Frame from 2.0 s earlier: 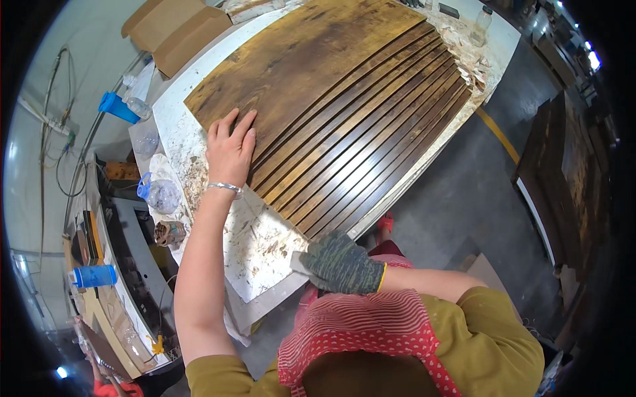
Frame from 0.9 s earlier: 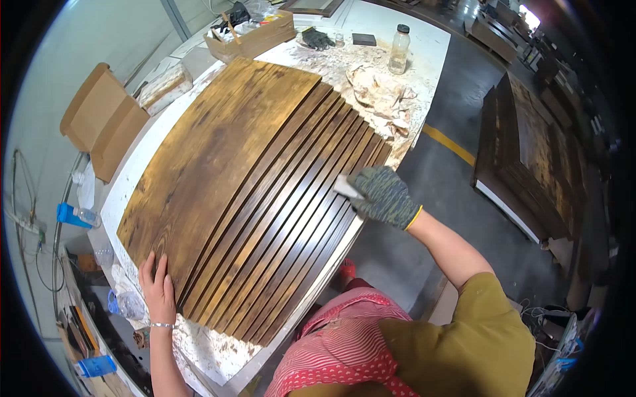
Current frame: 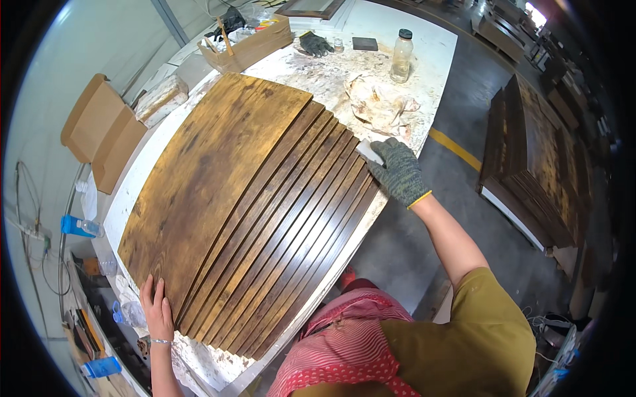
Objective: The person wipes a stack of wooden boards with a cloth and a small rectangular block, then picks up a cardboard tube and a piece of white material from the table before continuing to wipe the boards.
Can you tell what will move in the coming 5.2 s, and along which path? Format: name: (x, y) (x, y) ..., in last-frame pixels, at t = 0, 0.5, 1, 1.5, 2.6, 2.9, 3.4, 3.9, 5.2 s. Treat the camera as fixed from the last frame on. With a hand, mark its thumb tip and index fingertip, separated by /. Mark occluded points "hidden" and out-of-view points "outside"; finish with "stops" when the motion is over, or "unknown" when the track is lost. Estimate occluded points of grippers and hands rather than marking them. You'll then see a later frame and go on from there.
small white-gray sanding block: (370, 153) (291, 269) (226, 364) (215, 353) (367, 144) (342, 171) (367, 135) (341, 163) (204, 344)
left hand: (163, 300)/(160, 283) (170, 292)/(164, 274) (174, 288)/(168, 271) (177, 286)/(172, 268) (167, 300)/(162, 281) (167, 302)/(162, 284) (166, 303)/(161, 286) (167, 302)/(161, 284) (177, 288)/(171, 270)
right hand: (372, 167)/(375, 148) (302, 286)/(297, 264) (242, 371)/(229, 355) (230, 358)/(217, 349) (376, 155)/(373, 135) (352, 185)/(348, 161) (371, 146)/(373, 125) (345, 180)/(348, 155) (218, 352)/(210, 338)

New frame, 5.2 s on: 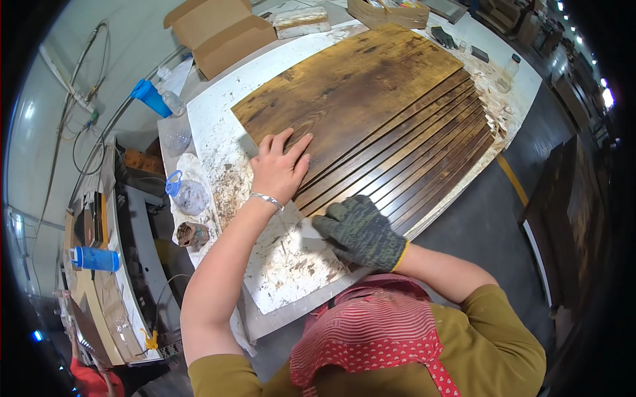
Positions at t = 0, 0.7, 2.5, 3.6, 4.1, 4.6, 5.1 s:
small white-gray sanding block: (312, 228) (355, 199) (478, 102) (483, 107) (460, 87) (436, 108) (411, 132)
left hand: (304, 159)/(307, 138) (298, 164)/(302, 142) (280, 174)/(278, 156) (279, 186)/(274, 158) (285, 174)/(282, 159) (284, 176)/(281, 159) (285, 175)/(285, 154)
right hand: (327, 242)/(325, 221) (374, 208)/(364, 191) (482, 108)/(483, 103) (483, 112)/(486, 102) (465, 96)/(465, 83) (445, 116)/(443, 106) (421, 144)/(419, 129)

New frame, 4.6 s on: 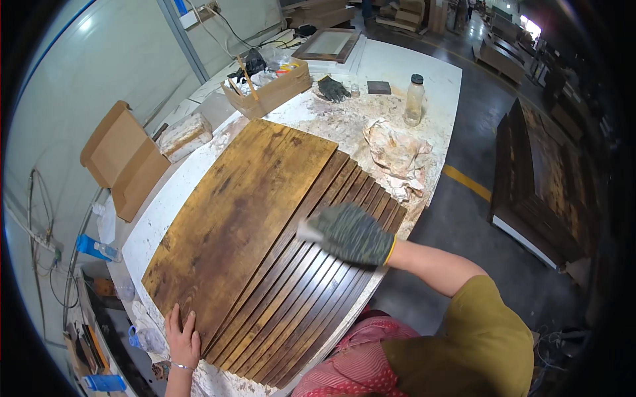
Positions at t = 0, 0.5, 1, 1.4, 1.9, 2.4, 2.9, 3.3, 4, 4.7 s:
small white-gray sanding block: (309, 232) (278, 284) (254, 315) (350, 203) (300, 242) (278, 269) (242, 316) (211, 356) (205, 338) (220, 321)
left hand: (197, 334)/(192, 318) (198, 334)/(192, 315) (200, 330)/(189, 308) (189, 322)/(180, 303) (191, 325)/(182, 306) (190, 322)/(182, 303) (190, 317)/(186, 301) (190, 316)/(187, 300) (190, 311)/(184, 293) (189, 316)/(182, 300)
right hand: (323, 236)/(319, 224) (292, 291)/(286, 277) (272, 320)/(263, 305) (350, 214)/(358, 194) (304, 255)/(310, 243) (283, 278)/(291, 273) (254, 327)/(252, 315) (224, 366)/(221, 356) (220, 350)/(215, 336) (235, 331)/(230, 316)

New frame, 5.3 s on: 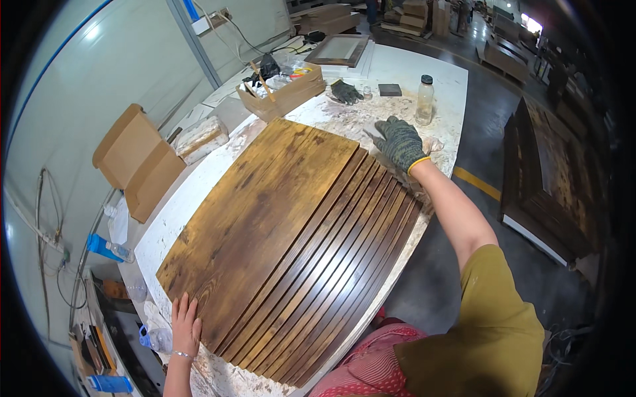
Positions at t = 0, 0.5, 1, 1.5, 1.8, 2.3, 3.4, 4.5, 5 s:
small white-gray sanding block: (375, 135) (384, 143) (380, 152) (381, 158) (334, 226) (399, 165) (328, 280) (233, 367) (238, 346)
left hand: (198, 321)/(194, 303) (196, 322)/(191, 307) (195, 322)/(191, 308) (194, 323)/(189, 308) (195, 321)/(190, 306) (194, 323)/(189, 308) (194, 321)/(190, 304) (206, 309)/(201, 291) (203, 308)/(199, 289)
right hand: (373, 136)/(378, 125) (385, 149)/(389, 140) (386, 161)/(387, 149) (385, 167)/(385, 149) (340, 235)/(340, 221) (403, 176)/(403, 163) (342, 282)/(340, 275) (246, 373)/(242, 360) (245, 355)/(246, 340)

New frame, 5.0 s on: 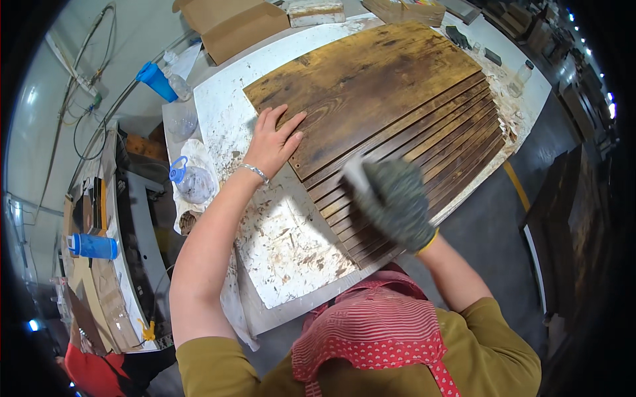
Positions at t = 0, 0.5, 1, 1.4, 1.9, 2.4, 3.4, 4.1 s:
small white-gray sanding block: (356, 175) (394, 144) (337, 198) (331, 209) (337, 274) (354, 238) (380, 267) (388, 209)
left hand: (298, 136)/(300, 115) (301, 135)/(303, 117) (296, 136)/(299, 116) (298, 134)/(301, 115) (295, 132)/(299, 113) (290, 131)/(295, 112) (291, 132)/(296, 113) (283, 137)/(289, 117)
right hand: (360, 189)/(368, 170) (397, 154)/(405, 134) (347, 217)/(351, 197) (340, 227)/(344, 206) (348, 285)/(347, 268) (365, 251)/(369, 241) (391, 282)/(386, 264) (401, 209)/(398, 208)

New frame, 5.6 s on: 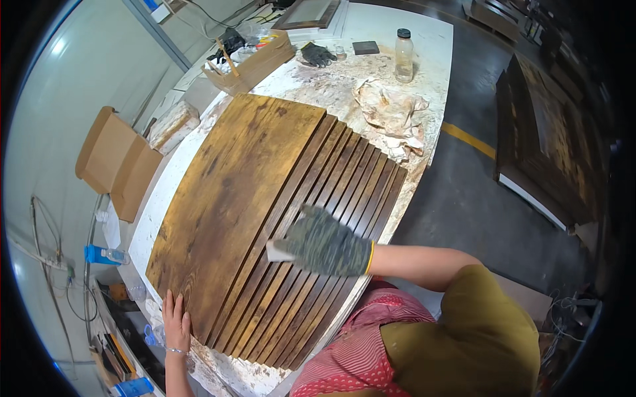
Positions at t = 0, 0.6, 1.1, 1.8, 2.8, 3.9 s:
small white-gray sanding block: (279, 251) (349, 155) (369, 194) (265, 338) (287, 281) (255, 392)
left hand: (186, 316)/(180, 298) (186, 317)/(179, 301) (184, 317)/(178, 298) (191, 309)/(185, 290) (191, 312)/(185, 295) (195, 307)/(189, 287)
right hand: (289, 249)/(283, 243) (357, 162)/(359, 158) (381, 204)/(373, 182) (282, 343)/(265, 329) (299, 290)/(298, 275) (266, 394)/(257, 389)

